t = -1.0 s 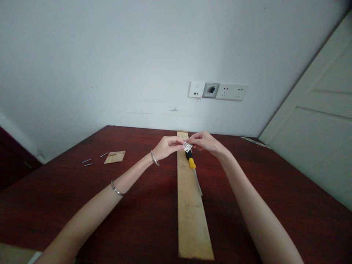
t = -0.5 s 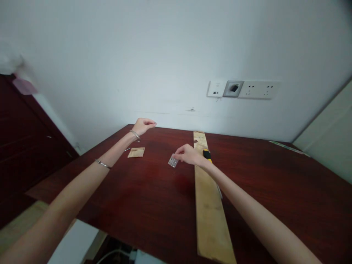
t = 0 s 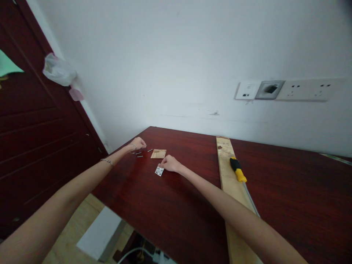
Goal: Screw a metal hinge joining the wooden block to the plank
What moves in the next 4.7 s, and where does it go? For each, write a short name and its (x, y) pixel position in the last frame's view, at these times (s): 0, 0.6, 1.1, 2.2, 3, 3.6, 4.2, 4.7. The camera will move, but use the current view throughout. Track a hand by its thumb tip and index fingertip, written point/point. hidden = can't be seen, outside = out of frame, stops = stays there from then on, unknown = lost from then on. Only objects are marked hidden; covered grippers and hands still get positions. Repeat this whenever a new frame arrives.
long wooden plank: (233, 191) (233, 191) (233, 191) (245, 191) (235, 174) (207, 149) (174, 136) (157, 132)
yellow and black screwdriver: (240, 176) (240, 176) (240, 176) (261, 170) (256, 150) (235, 140) (210, 147) (201, 151)
left hand: (145, 147)/(144, 148) (147, 148)/(148, 149) (153, 144)/(155, 144) (215, 175)/(243, 181) (216, 173)/(238, 181) (187, 150)/(201, 147) (159, 140)/(168, 134) (151, 140)/(156, 132)
right hand: (158, 166)/(160, 169) (158, 166)/(159, 167) (173, 158)/(171, 156) (253, 164)/(257, 153) (248, 148)/(253, 137) (228, 139)/(231, 129) (205, 148)/(203, 138) (197, 154)/(197, 148)

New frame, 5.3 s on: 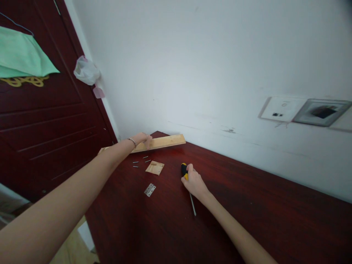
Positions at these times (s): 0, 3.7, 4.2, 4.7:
long wooden plank: (144, 145) (123, 160) stops
yellow and black screwdriver: (187, 179) hidden (121, 174) (121, 174)
right hand: (185, 177)/(187, 172) (202, 191)/(203, 187) (202, 191)/(203, 186) (230, 198)/(225, 194)

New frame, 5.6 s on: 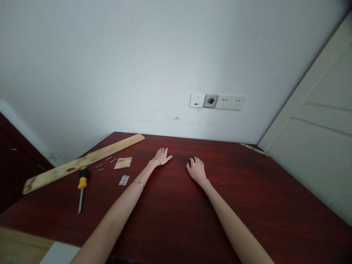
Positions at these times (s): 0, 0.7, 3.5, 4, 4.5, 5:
long wooden plank: (89, 158) (89, 158) hidden (114, 138) (151, 154) (183, 169)

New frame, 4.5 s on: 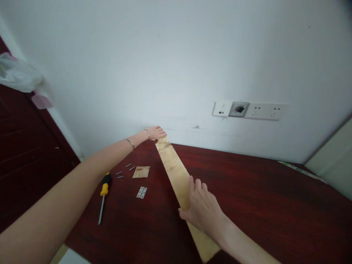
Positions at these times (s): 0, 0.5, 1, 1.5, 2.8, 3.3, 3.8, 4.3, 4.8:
long wooden plank: (178, 176) (214, 197) (222, 199) (223, 197) (224, 208) stops
small wooden block: (141, 172) (141, 172) (141, 172) (141, 172) (141, 172) (141, 172) (141, 172) (141, 173) (149, 169)
right hand: (183, 208)/(191, 178) (212, 237)/(226, 216) (217, 237)/(232, 221) (218, 231)/(231, 217) (219, 229)/(233, 212) (208, 196)/(202, 175) (154, 187)/(155, 164) (143, 181)/(146, 164) (152, 177)/(153, 161)

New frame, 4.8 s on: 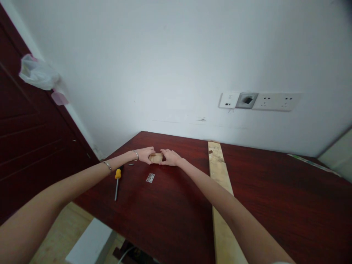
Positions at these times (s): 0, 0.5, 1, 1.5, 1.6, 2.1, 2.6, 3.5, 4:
long wooden plank: (221, 183) (221, 183) (221, 183) (225, 195) stops
small wooden block: (156, 158) (190, 162) (197, 171) (199, 173) stops
left hand: (151, 164)/(153, 158) (184, 168)/(187, 159) (191, 177)/(194, 167) (193, 179)/(196, 169) (194, 180)/(196, 169) (195, 179)/(196, 170) (195, 180)/(197, 169) (196, 181)/(199, 166) (173, 134)/(172, 135)
right hand: (159, 164)/(160, 151) (195, 170)/(195, 152) (207, 175)/(208, 158) (219, 168)/(216, 161) (219, 168)/(216, 161) (220, 168)/(216, 162) (219, 168)/(217, 162) (219, 169)/(217, 162) (200, 164)/(198, 160)

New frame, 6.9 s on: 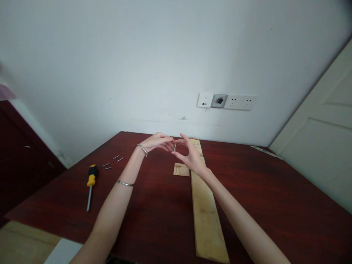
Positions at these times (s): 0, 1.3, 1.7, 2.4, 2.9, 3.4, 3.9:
metal hinge: (175, 147) (187, 145) (188, 145) (189, 145) stops
left hand: (173, 140)/(175, 144) (188, 145)/(188, 145) (190, 145)/(189, 147) (190, 145)/(189, 145) (191, 145)/(190, 145) (188, 143)/(189, 142) (190, 143)/(191, 144)
right hand: (173, 154)/(179, 134) (188, 146)/(189, 145) (188, 145)/(190, 145) (187, 149)/(188, 144) (188, 151)/(186, 141) (189, 149)/(189, 139) (189, 148)/(188, 139)

